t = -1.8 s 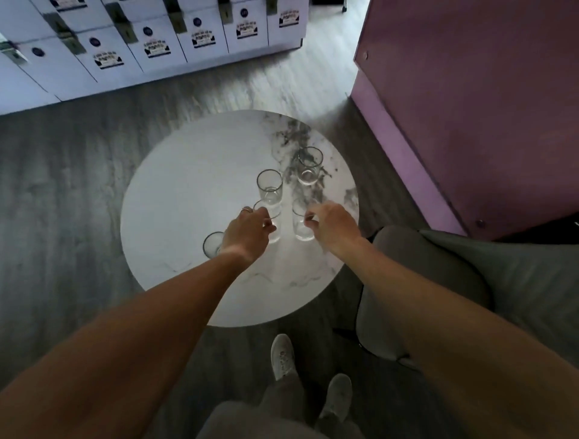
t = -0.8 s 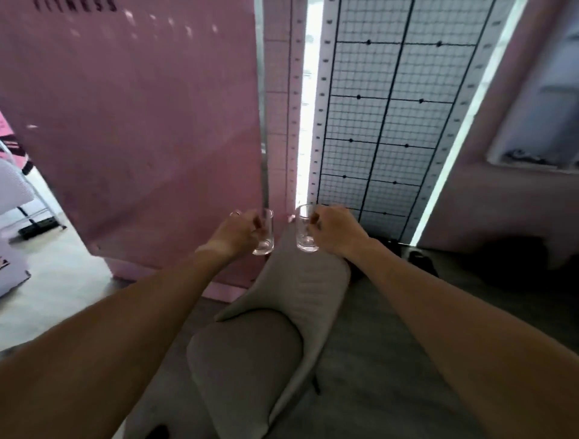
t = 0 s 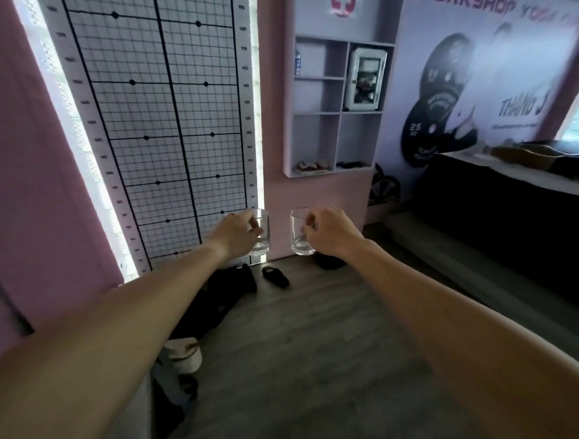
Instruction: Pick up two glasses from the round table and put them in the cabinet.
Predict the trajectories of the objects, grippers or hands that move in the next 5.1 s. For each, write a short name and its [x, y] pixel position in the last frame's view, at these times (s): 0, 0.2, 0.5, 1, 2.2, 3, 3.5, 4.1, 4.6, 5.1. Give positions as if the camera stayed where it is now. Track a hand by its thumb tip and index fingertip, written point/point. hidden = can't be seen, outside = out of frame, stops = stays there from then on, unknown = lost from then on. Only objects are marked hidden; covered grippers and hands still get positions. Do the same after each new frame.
clear drinking glass: [259, 232] [279, 207] [294, 170] [316, 146] [318, 111] [306, 101] [302, 102] [301, 100] [301, 100] [309, 99]
clear drinking glass: [302, 232] [315, 208] [321, 170] [336, 146] [331, 109] [318, 99] [313, 101] [308, 100] [309, 99] [313, 99]
left hand: [260, 229]/[255, 231] [281, 205]/[276, 206] [297, 166]/[293, 169] [317, 143]/[312, 145] [318, 109]/[315, 110] [305, 100]/[302, 101] [298, 101]/[295, 101] [295, 101]/[294, 97] [298, 105]/[295, 99] [287, 116]/[281, 112]
right hand: [305, 228]/[306, 232] [317, 205]/[320, 208] [322, 168]/[326, 169] [336, 144]/[338, 145] [333, 109]/[333, 110] [316, 99]/[317, 100] [309, 101]/[309, 101] [304, 101]/[303, 98] [303, 103]/[304, 98] [291, 113]/[289, 113]

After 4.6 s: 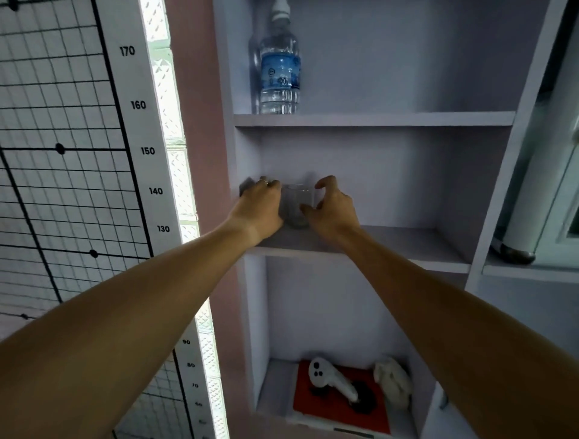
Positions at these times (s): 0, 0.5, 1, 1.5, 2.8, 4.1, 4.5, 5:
left hand: [277, 214]/[277, 191] [12, 339]/[17, 303] unknown
right hand: [303, 208]/[315, 189] [99, 299]/[96, 297] unknown

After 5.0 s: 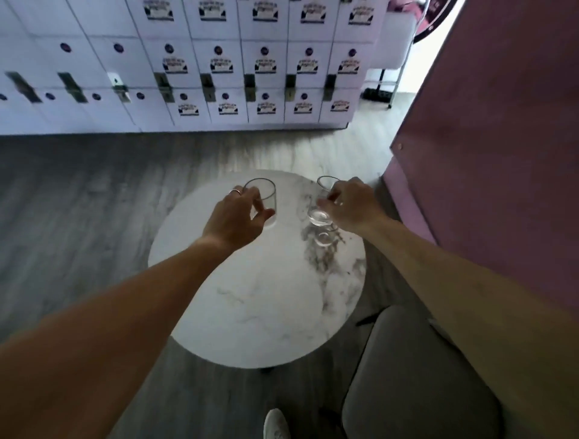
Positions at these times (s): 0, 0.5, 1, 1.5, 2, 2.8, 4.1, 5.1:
clear drinking glass: [262, 202] outside hidden hidden hidden hidden hidden hidden
clear drinking glass: [324, 200] outside hidden hidden hidden hidden hidden hidden
left hand: [270, 212]/[259, 212] outside unknown
right hand: [317, 200]/[324, 203] outside unknown

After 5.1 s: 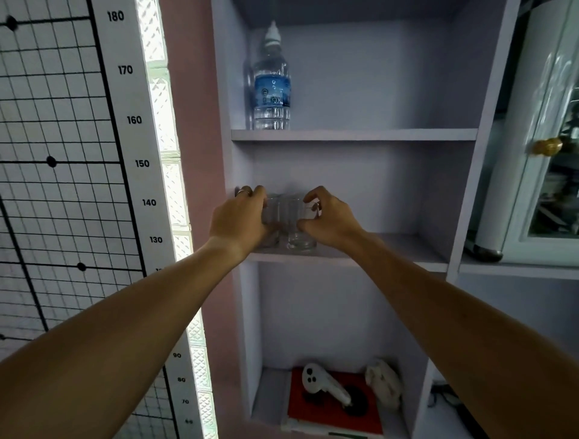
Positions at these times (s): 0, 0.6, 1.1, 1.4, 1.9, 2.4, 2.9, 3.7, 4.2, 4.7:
clear drinking glass: [301, 224] [289, 221] stops
left hand: [283, 222]/[264, 202] [268, 220]/[260, 198] [267, 228]/[263, 204] [203, 264]/[196, 249] outside unknown
right hand: [298, 222]/[304, 201] [286, 225]/[299, 196] [285, 228]/[304, 202] [243, 252]/[256, 253] outside unknown

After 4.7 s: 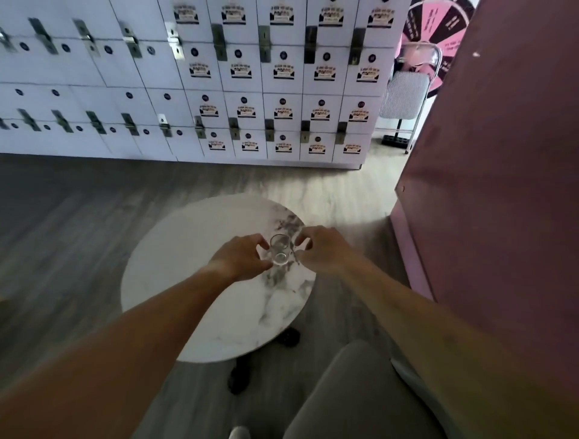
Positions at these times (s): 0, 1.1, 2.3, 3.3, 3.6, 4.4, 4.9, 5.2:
clear drinking glass: [280, 250] [287, 235] hidden hidden hidden hidden hidden hidden
left hand: [275, 263]/[269, 248] [284, 241]/[283, 224] unknown
right hand: [292, 255]/[293, 247] [286, 228]/[286, 227] unknown

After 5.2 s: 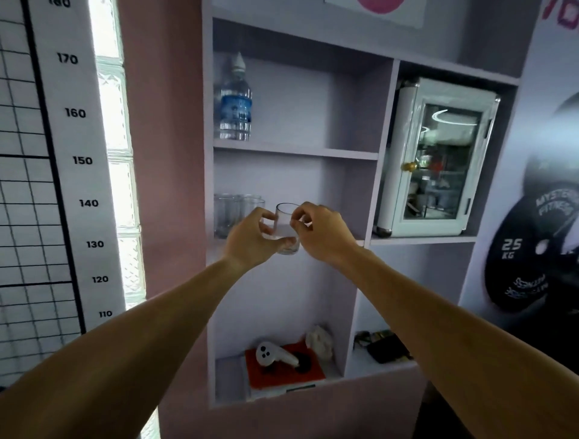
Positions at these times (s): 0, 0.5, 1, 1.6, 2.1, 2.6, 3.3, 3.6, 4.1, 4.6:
clear drinking glass: [227, 216] [227, 216] [227, 216] [227, 216] [227, 216] [227, 216] [227, 216] [233, 216] [293, 214] [317, 213]
clear drinking glass: [252, 215] [252, 215] [252, 215] [252, 215] [260, 215] [295, 213] [297, 207] stops
clear drinking glass: [288, 228] [283, 220] [278, 214] [277, 211] stops
left hand: [295, 239]/[276, 219] [293, 227]/[274, 216] [285, 220]/[281, 223] [281, 221]/[268, 234] [271, 221]/[259, 218] [297, 218]/[289, 214] [264, 218]/[260, 226] [244, 218]/[241, 217] [304, 223]/[288, 214] [315, 220]/[306, 210]
right hand: [293, 219]/[291, 221] [288, 213]/[287, 213] [291, 216]/[285, 200] [283, 207]/[276, 199] [271, 212]/[268, 208] [303, 211]/[302, 199] [274, 205]/[267, 197] [242, 209]/[232, 207] [302, 206]/[298, 207] [329, 212]/[322, 198]

